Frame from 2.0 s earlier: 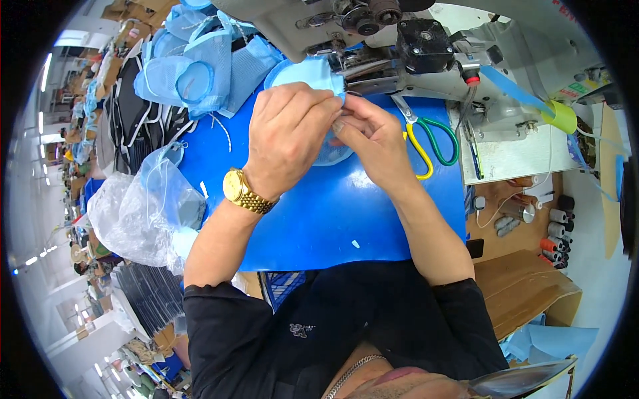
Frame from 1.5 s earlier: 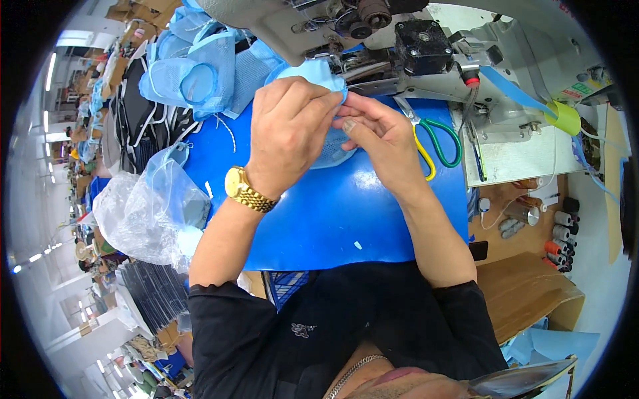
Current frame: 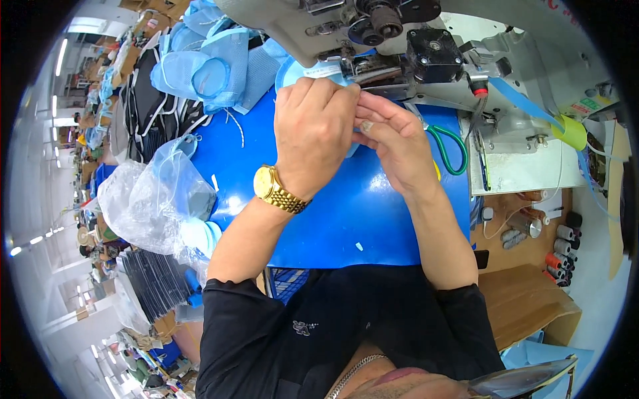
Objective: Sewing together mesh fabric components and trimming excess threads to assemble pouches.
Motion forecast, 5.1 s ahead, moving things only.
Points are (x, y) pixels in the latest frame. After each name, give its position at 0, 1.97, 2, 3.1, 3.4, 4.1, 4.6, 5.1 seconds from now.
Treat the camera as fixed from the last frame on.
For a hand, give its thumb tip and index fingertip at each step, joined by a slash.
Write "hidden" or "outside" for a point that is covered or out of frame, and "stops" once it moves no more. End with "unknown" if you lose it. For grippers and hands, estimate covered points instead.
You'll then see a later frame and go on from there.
light blue mesh pouch with round base: (318, 82) (337, 85) (338, 84) (318, 165) (322, 207) (337, 214) (332, 224) (161, 88)
left hand: (348, 101)/(351, 92) (325, 107)/(333, 87) (327, 106)/(336, 87) (273, 202)/(270, 198) (271, 239)/(271, 240) (276, 259)/(273, 254) (268, 261)/(264, 256) (102, 155)/(105, 151)

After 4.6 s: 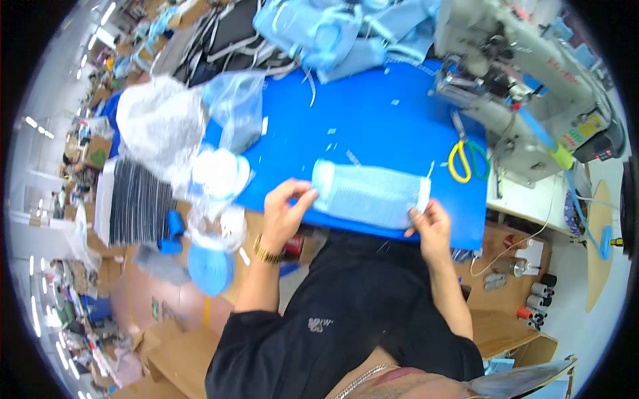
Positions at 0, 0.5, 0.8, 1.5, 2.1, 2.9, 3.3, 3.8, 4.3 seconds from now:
light blue mesh pouch with round base: (370, 195) (290, 16) (322, 5) stops
left hand: (316, 193)/(311, 188) (242, 8)/(239, 12) (367, 67)/(367, 62) (400, 138)/(400, 136) (401, 136)/(401, 134) (435, 94)/(429, 83) (430, 83)/(425, 84) (450, 89)/(440, 81) (443, 87)/(436, 84)
right hand: (413, 207)/(412, 205) (417, 202)/(416, 197) (416, 203)/(416, 198) (415, 203)/(416, 198) (416, 203)/(418, 198) (416, 199)/(419, 193) (415, 200)/(418, 195) (525, 139)/(531, 129) (520, 114)/(523, 111)

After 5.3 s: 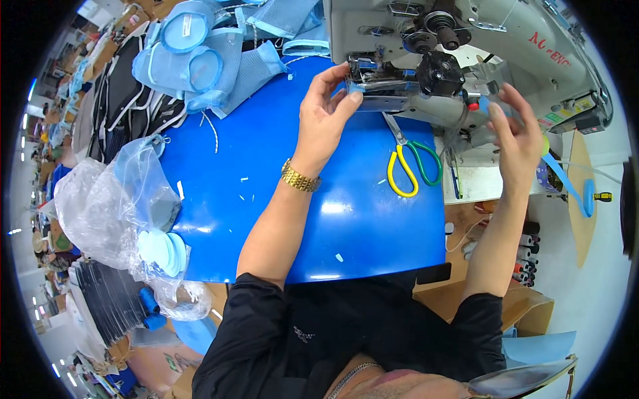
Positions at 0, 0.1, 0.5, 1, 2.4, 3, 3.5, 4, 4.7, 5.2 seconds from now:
light blue mesh drawstring sleeve: hidden hidden hidden hidden hidden (462, 349) (511, 349) (481, 314) (300, 240) (288, 238)
blue binding tape strip: (489, 108) (495, 112) (506, 122) stops
left hand: (358, 94)/(346, 71) (361, 100)/(347, 70) (366, 93)/(348, 69) (360, 90)/(353, 69) (345, 248)/(345, 240) (348, 239)/(347, 232) (349, 238)/(348, 232) (389, 299)/(400, 266) (268, 252)/(249, 232) (315, 250)/(328, 234)
right hand: (497, 107)/(502, 93) (503, 136)/(513, 116) (406, 222)/(409, 214) (401, 223)/(402, 216) (515, 326)/(519, 320) (461, 339)/(466, 335) (518, 351)/(525, 347) (493, 334)/(515, 304) (346, 247)/(342, 232) (342, 246)/(342, 225)

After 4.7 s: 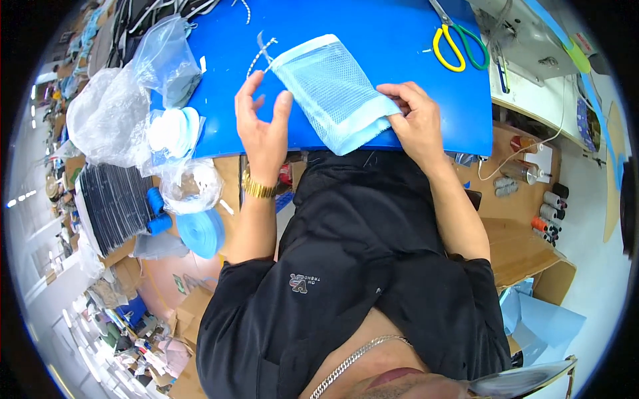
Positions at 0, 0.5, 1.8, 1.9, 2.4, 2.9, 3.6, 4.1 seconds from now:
light blue mesh drawstring sleeve: (332, 93) (320, 77) (334, 121) (335, 121) (331, 125) (331, 129) (332, 128) (336, 59)
yellow and green handled scissors: (452, 36) (452, 36) (449, 34) (442, 43) (400, 120) (398, 123) (406, 128) (405, 83)
left hand: (294, 93)/(275, 73) (353, 85)/(370, 64) (351, 98)/(350, 95) (351, 98)/(351, 94) (345, 101)/(348, 96) (349, 106)/(348, 102) (353, 102)/(353, 98) (352, 95)/(352, 66)
right hand: (386, 107)/(382, 89) (381, 103)/(383, 78) (455, 56)/(468, 35) (446, 64)/(458, 36) (391, 149)/(396, 105) (389, 151)/(388, 106) (392, 147)/(397, 107) (368, 95)/(386, 64)

